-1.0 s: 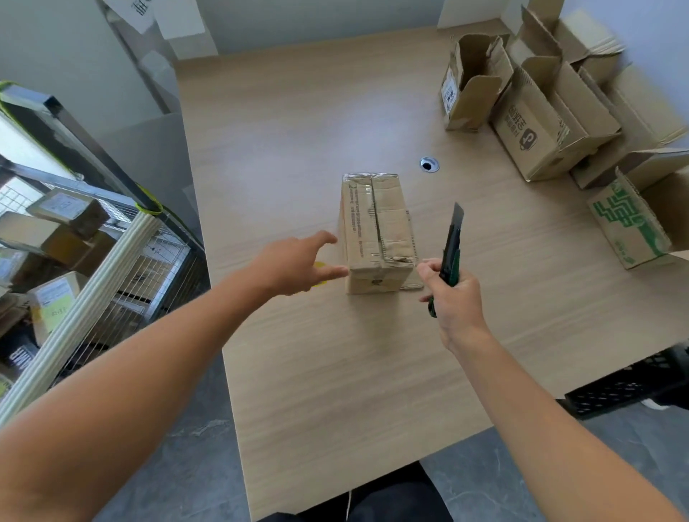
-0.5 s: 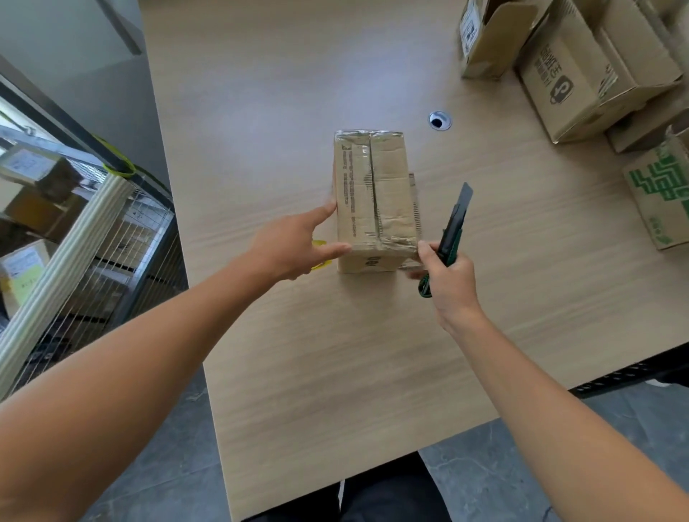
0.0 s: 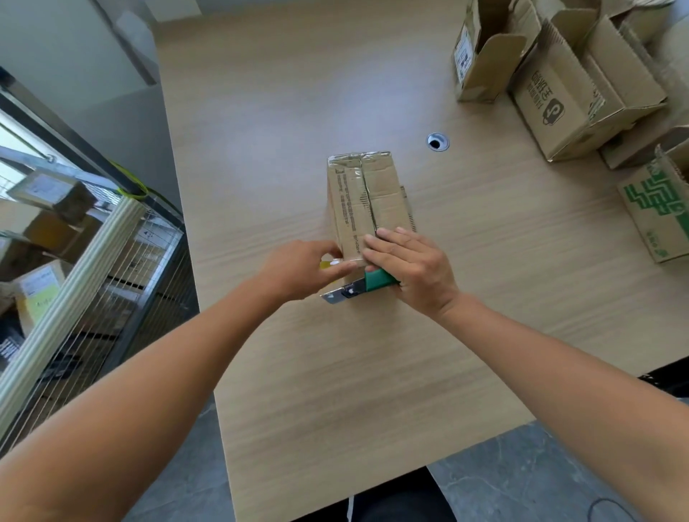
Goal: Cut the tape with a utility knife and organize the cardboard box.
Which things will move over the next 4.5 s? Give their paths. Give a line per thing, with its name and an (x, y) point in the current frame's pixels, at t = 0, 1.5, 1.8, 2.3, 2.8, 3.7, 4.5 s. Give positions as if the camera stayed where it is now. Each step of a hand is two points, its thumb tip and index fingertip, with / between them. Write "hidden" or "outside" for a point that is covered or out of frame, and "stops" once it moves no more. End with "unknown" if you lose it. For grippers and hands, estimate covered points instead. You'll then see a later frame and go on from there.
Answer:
small taped cardboard box: (367, 215) (373, 196) (376, 195) (382, 194) (382, 194) (388, 197) (388, 197)
green and black utility knife: (368, 283) (401, 255) (422, 237) (374, 275) (373, 271) (320, 320) (334, 335)
yellow tape roll: (327, 265) (331, 242) (329, 249) (331, 246) (331, 246) (248, 314) (263, 351)
left hand: (354, 261)/(337, 260) (341, 246)/(337, 245) (344, 243)/(341, 244) (346, 244)/(337, 243) (346, 245)/(337, 244) (292, 312)/(288, 306) (365, 193)/(346, 184)
right hand: (375, 258)/(369, 244) (407, 237)/(384, 226) (405, 240)/(405, 222) (369, 272)/(364, 280) (368, 269)/(362, 279) (320, 338)/(331, 317) (424, 199)/(441, 176)

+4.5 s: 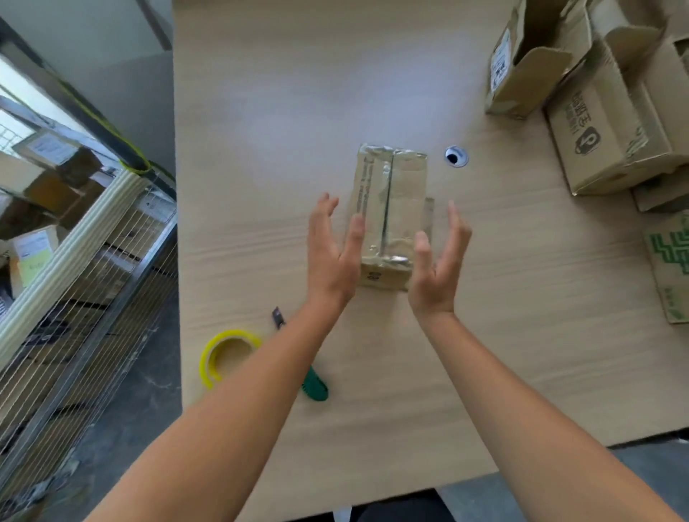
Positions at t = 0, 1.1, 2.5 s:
small taped cardboard box: (390, 215) (413, 232) (404, 231)
left hand: (358, 219)/(341, 202) (410, 222)/(376, 226) (404, 249)/(402, 208)
right hand: (420, 234)/(445, 209) (455, 226)/(464, 194) (432, 303)/(436, 234)

